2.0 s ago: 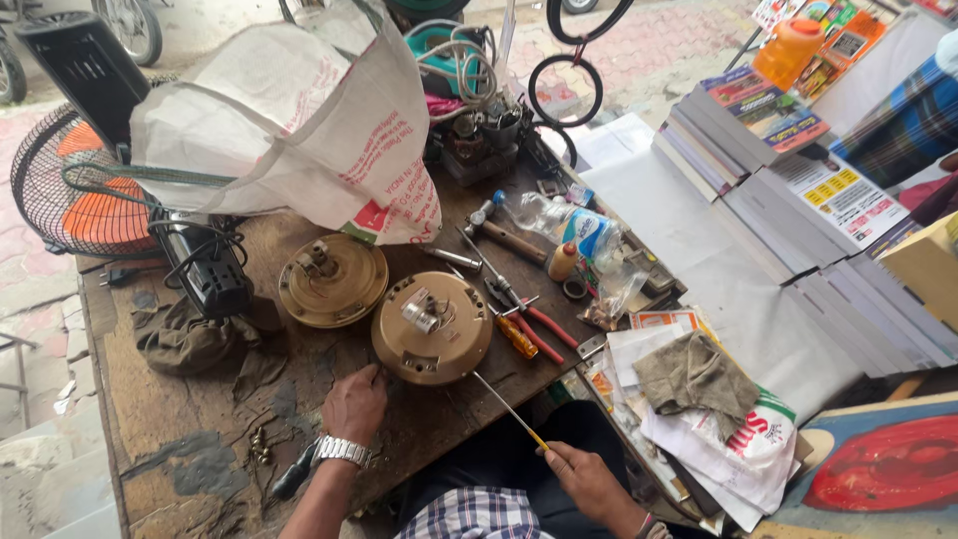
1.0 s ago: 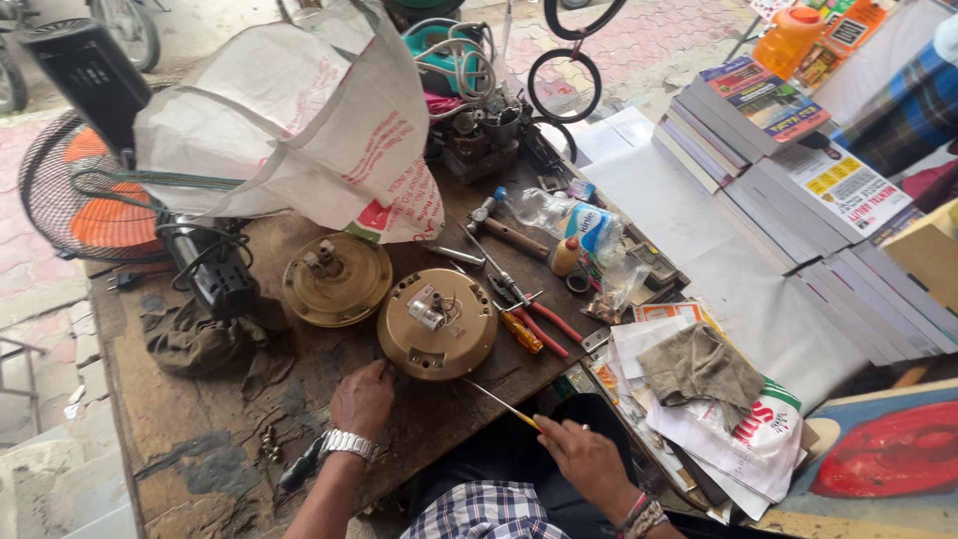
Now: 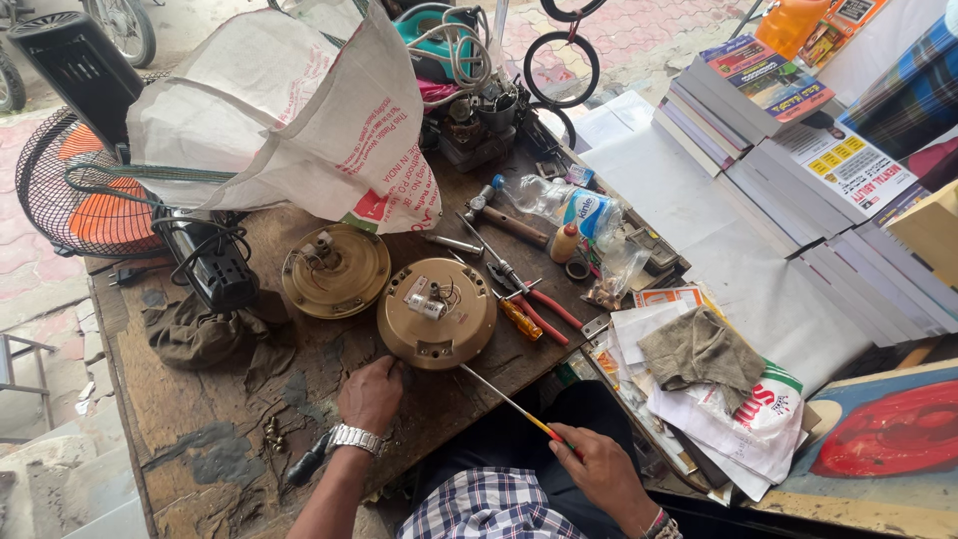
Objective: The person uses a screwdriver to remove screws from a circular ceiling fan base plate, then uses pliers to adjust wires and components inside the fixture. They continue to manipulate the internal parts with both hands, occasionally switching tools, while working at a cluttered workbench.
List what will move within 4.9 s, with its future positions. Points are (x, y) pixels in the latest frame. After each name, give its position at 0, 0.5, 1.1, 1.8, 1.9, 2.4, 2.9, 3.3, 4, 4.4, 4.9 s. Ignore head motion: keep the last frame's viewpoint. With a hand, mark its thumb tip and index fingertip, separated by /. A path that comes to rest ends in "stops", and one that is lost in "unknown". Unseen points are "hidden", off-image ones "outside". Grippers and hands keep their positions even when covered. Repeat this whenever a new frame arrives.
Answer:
long screwdriver with yellow, red and green handle: (531, 418) (533, 424) (541, 410) (515, 420) (509, 431) (497, 434) (503, 429) (546, 377) (562, 359) (498, 375) (562, 286)
black-handled screwdriver: (311, 460) (316, 463) (320, 467) (325, 469) (330, 468) (330, 464) (329, 461) (313, 441) (348, 355) (471, 384) (584, 299)
left hand: (399, 363)/(395, 365) (401, 364)/(398, 365) (406, 367)/(402, 368) (406, 365)/(403, 368) (408, 364)/(404, 371) (424, 373)/(421, 379) (408, 362)/(403, 363) (387, 341)/(378, 334) (363, 345)/(364, 331) (429, 354)/(417, 336) (417, 339)/(373, 333)
right hand: (554, 443)/(553, 423) (556, 445)/(557, 427) (564, 434)/(565, 418) (538, 453)/(534, 445) (532, 452)/(519, 457) (518, 455)/(500, 459) (530, 460)/(532, 444) (569, 409)/(571, 392) (561, 410)/(567, 399) (507, 425)/(520, 402) (576, 316)/(589, 295)

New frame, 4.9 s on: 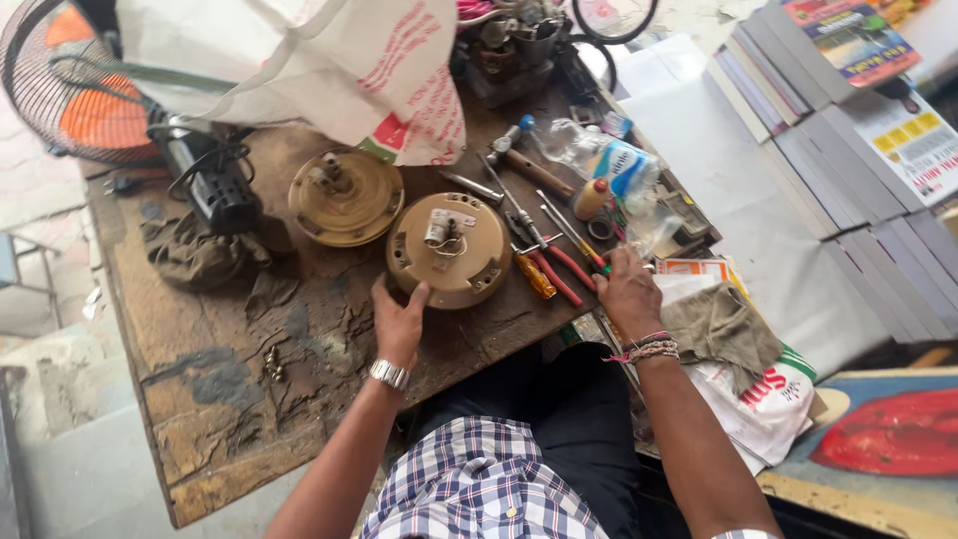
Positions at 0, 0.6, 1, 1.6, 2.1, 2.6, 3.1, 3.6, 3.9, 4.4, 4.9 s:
tan ceiling fan motor with label and capacitor: (448, 250) (448, 254) (440, 315) (440, 316) (455, 292) (453, 300) (452, 308) stops
small green screwdriver: hidden hidden hidden hidden hidden (479, 111) (517, 287) (502, 304) (498, 318) (496, 322) (492, 325)
white bag with red print and green handles: (311, 60) (311, 60) (311, 60) (259, 10) (290, 34) (310, 80) stops
left hand: (425, 284)/(380, 272) (430, 268)/(382, 239) (382, 290)/(376, 279) (382, 302)/(377, 286) (398, 292)/(387, 278) (395, 292)/(387, 282) (401, 292)/(383, 272) (466, 322)/(439, 268) (448, 328)/(427, 297) (443, 332)/(438, 318) (444, 331)/(440, 318)
right hand: (592, 277)/(608, 257) (477, 250)/(492, 214) (470, 187)/(486, 168) (367, 114)/(353, 92) (403, 56)/(404, 49) (463, 105)/(469, 95) (509, 287)/(509, 269) (507, 309)/(506, 298) (509, 320)/(503, 314) (506, 321)/(499, 318) (500, 327)/(492, 327)

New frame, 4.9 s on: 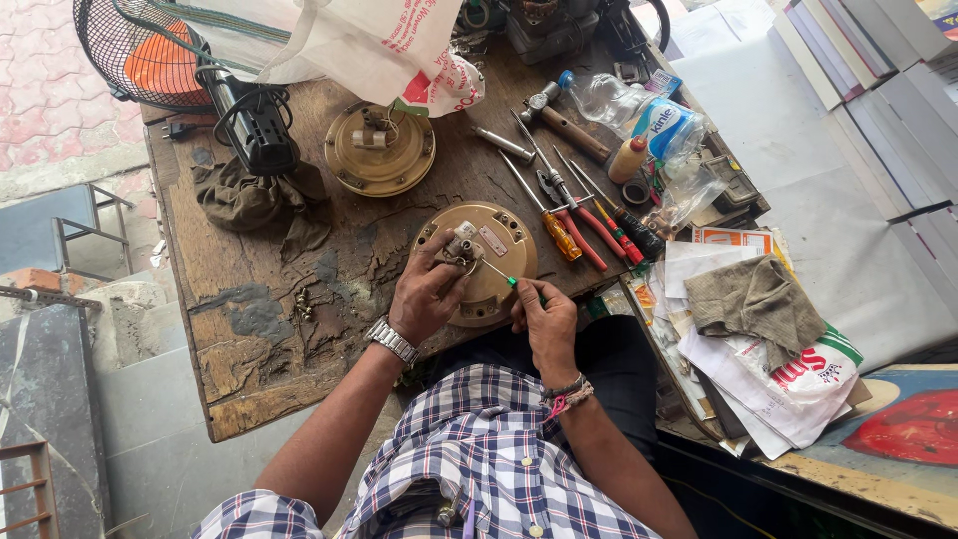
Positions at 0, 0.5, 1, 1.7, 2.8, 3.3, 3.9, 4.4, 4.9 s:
tan ceiling fan motor with label and capacitor: (474, 264) (474, 264) (475, 264) (474, 263) (476, 264) (475, 263) (451, 234) (443, 229) (441, 229)
small green screwdriver: (513, 281) (515, 285) (513, 284) (517, 282) (511, 284) (502, 280) (477, 237) (491, 243) (496, 245)
left hand: (465, 283)/(461, 271) (465, 283)/(463, 271) (465, 282)/(462, 274) (465, 284)/(463, 277) (468, 279)/(464, 270) (467, 279)/(466, 271) (444, 246)/(443, 240) (449, 235)/(443, 227) (448, 240)/(443, 232)
right hand: (521, 284)/(513, 284) (512, 295)/(518, 276) (528, 279)/(512, 276) (517, 289)/(528, 267) (505, 291)/(504, 275) (504, 278)/(486, 274) (479, 242)/(473, 224) (492, 250)/(490, 219) (482, 247)/(502, 224)

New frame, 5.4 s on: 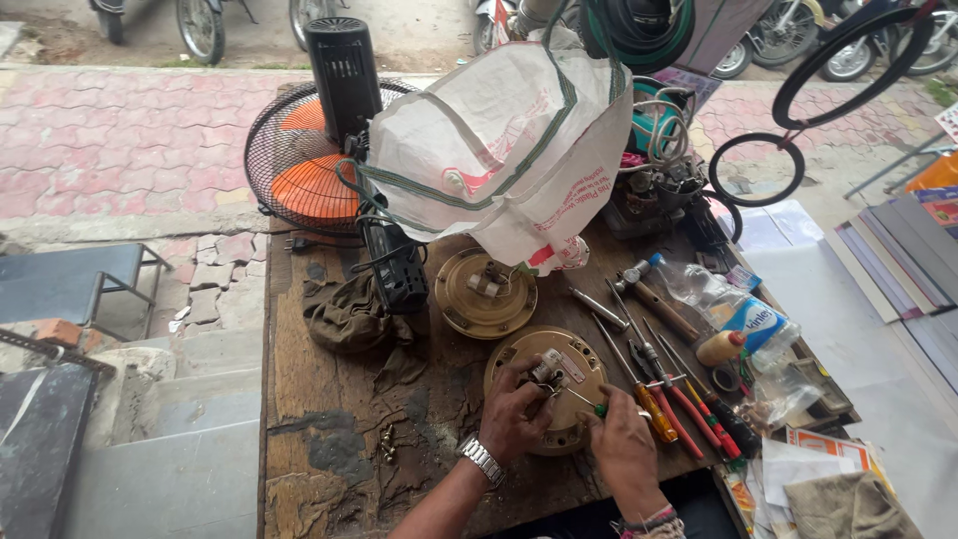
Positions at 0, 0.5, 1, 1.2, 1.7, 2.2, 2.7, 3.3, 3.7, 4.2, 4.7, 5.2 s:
left hand: (549, 404)/(545, 395) (549, 404)/(545, 395) (526, 375)/(525, 377) (512, 361)/(511, 362) (539, 414)/(534, 401) (552, 398)/(548, 388) stops
right hand: (584, 412)/(604, 394) (581, 415)/(600, 393) (589, 412)/(598, 404) (581, 413)/(594, 406) (579, 415)/(592, 405) (590, 408)/(591, 391) (589, 414)/(592, 409) (585, 412)/(594, 405) (582, 412)/(581, 408) (586, 409)/(585, 408) stops

